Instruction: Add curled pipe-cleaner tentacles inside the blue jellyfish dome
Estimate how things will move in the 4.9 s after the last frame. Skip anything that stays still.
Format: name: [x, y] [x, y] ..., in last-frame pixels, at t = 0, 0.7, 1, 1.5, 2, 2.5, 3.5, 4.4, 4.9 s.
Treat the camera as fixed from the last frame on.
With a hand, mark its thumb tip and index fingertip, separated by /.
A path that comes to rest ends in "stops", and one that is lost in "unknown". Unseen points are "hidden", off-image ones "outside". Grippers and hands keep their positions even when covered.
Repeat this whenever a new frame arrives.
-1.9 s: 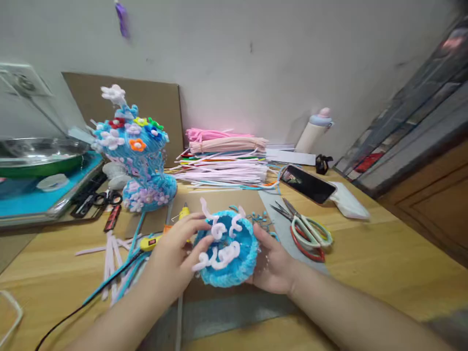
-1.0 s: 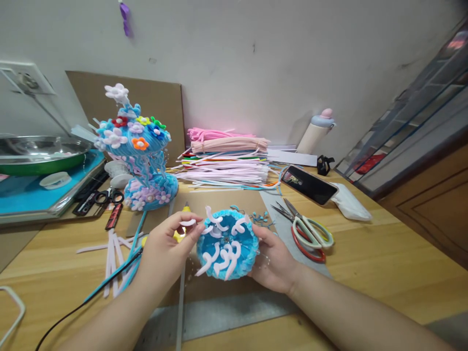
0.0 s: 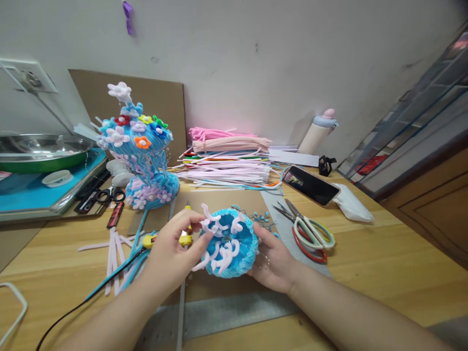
blue pipe-cleaner jellyfish dome with pink tentacles: [228, 244] [229, 246] [230, 248] [234, 242] [232, 244] [233, 244] [228, 253] stops
left hand: [209, 230]/[209, 229] [210, 234]/[214, 228] [212, 238]/[217, 237] [211, 239]/[216, 240] [212, 240]/[217, 232] [207, 239]/[216, 237] [215, 242]/[220, 244] [214, 242]/[220, 246] [216, 241]/[227, 238]
right hand: [247, 222]/[228, 229] [249, 223]/[230, 227] [248, 224]/[229, 228] [253, 219]/[231, 221] [252, 220]/[230, 222] [253, 220]/[230, 222] [246, 231]/[225, 232] [248, 235]/[226, 238] [248, 233]/[225, 237]

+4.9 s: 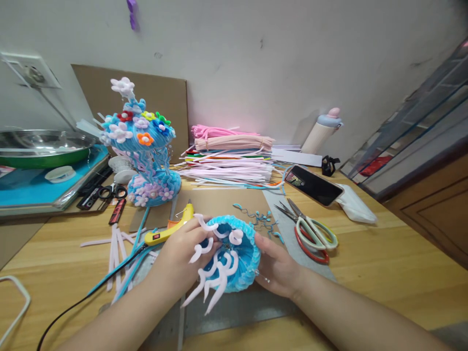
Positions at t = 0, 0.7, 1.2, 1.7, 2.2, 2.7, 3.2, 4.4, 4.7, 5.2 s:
left hand: [218, 239]/[229, 237] [219, 241]/[228, 237] [217, 240]/[228, 236] [218, 240]/[229, 236] [217, 240]/[228, 236] [217, 240]/[228, 236] [217, 240]/[228, 237] [213, 242]/[220, 237] [212, 242]/[219, 237] [211, 242]/[218, 241]
right hand: [250, 232]/[228, 236] [251, 235]/[228, 237] [251, 235]/[228, 238] [252, 236]/[229, 239] [250, 235]/[228, 238] [251, 236]/[228, 239] [251, 235]/[228, 240] [250, 234]/[228, 235] [251, 239]/[224, 237] [249, 244]/[223, 237]

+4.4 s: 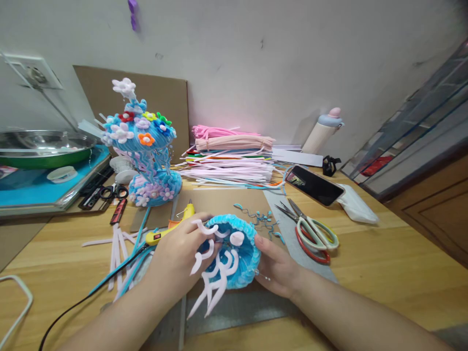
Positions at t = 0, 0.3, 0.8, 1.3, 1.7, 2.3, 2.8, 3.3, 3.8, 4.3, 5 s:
blue pipe-cleaner jellyfish dome with pink tentacles: [230, 252] [230, 253] [228, 255] [229, 253] [239, 232] [255, 219] hidden hidden hidden hidden hidden
left hand: [213, 241]/[220, 237] [213, 241]/[220, 237] [212, 242]/[219, 241] [215, 241]/[219, 245] [203, 220]/[204, 216] [187, 193]/[207, 159] unknown
right hand: [250, 234]/[229, 235] [252, 238]/[225, 237] [249, 244]/[224, 236] [250, 237]/[228, 237] [264, 227]/[240, 213] [297, 283]/[258, 185] unknown

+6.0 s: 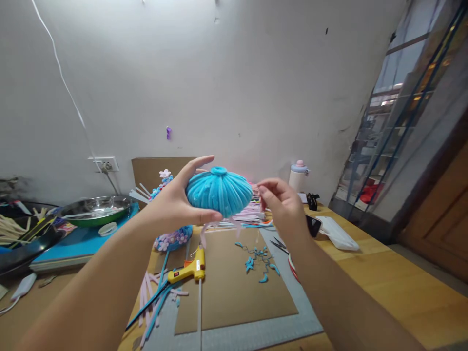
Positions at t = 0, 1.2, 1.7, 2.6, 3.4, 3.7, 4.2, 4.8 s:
blue pipe-cleaner jellyfish dome with pink tentacles: [219, 193] [233, 171] [235, 171] [238, 166] [240, 174] [236, 181] stops
left hand: [225, 218]/[215, 159] [201, 185]/[199, 181] [204, 187]/[204, 184] [230, 221]/[222, 231] [212, 220]/[215, 216] [228, 209]/[228, 203] [211, 206]/[212, 201] [218, 212]/[218, 216]
right hand: [256, 188]/[255, 189] [234, 180]/[218, 153] [238, 177]/[224, 156] [248, 164]/[226, 155] [258, 175]/[222, 158] [258, 182]/[218, 166] [261, 177]/[217, 171] [261, 174]/[217, 167]

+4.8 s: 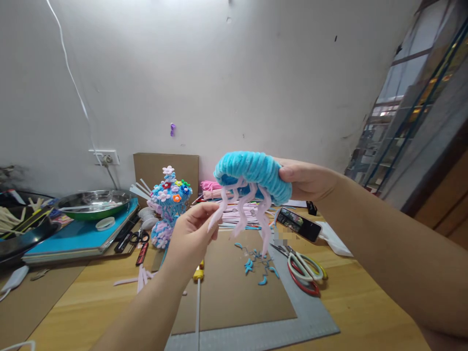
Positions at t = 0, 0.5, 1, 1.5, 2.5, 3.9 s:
blue pipe-cleaner jellyfish dome with pink tentacles: [253, 177] [250, 179] [252, 177] [250, 179] [249, 177] [275, 172]
left hand: [227, 210]/[226, 214] [222, 208]/[221, 209] [234, 224]/[235, 231] [223, 209]/[224, 214] [253, 222]/[244, 224] [253, 260]/[261, 265]
right hand: [279, 173]/[230, 163] [273, 175]/[229, 164] [276, 172]/[230, 162] [274, 176]/[227, 167] [270, 174]/[232, 166] [313, 176]/[245, 160]

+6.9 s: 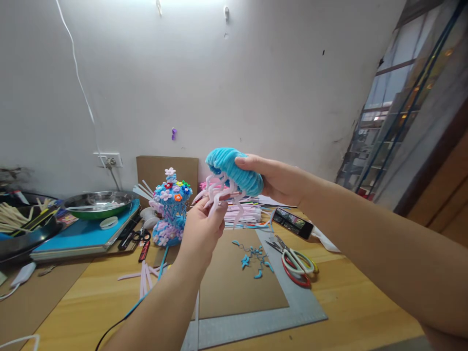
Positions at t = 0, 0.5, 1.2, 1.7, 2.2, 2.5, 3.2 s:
blue pipe-cleaner jellyfish dome with pink tentacles: [234, 173] [231, 175] [228, 175] [234, 170] [238, 166] stops
left hand: [231, 202]/[230, 198] [231, 196]/[227, 205] [234, 197]/[234, 198] [230, 208]/[231, 226] [237, 218]/[241, 233] stops
right hand: [232, 159]/[222, 166] [225, 170]/[222, 165] [221, 175]/[219, 164] [227, 168]/[228, 163] [230, 162]/[232, 160] [232, 162]/[234, 158] [227, 163]/[230, 156]

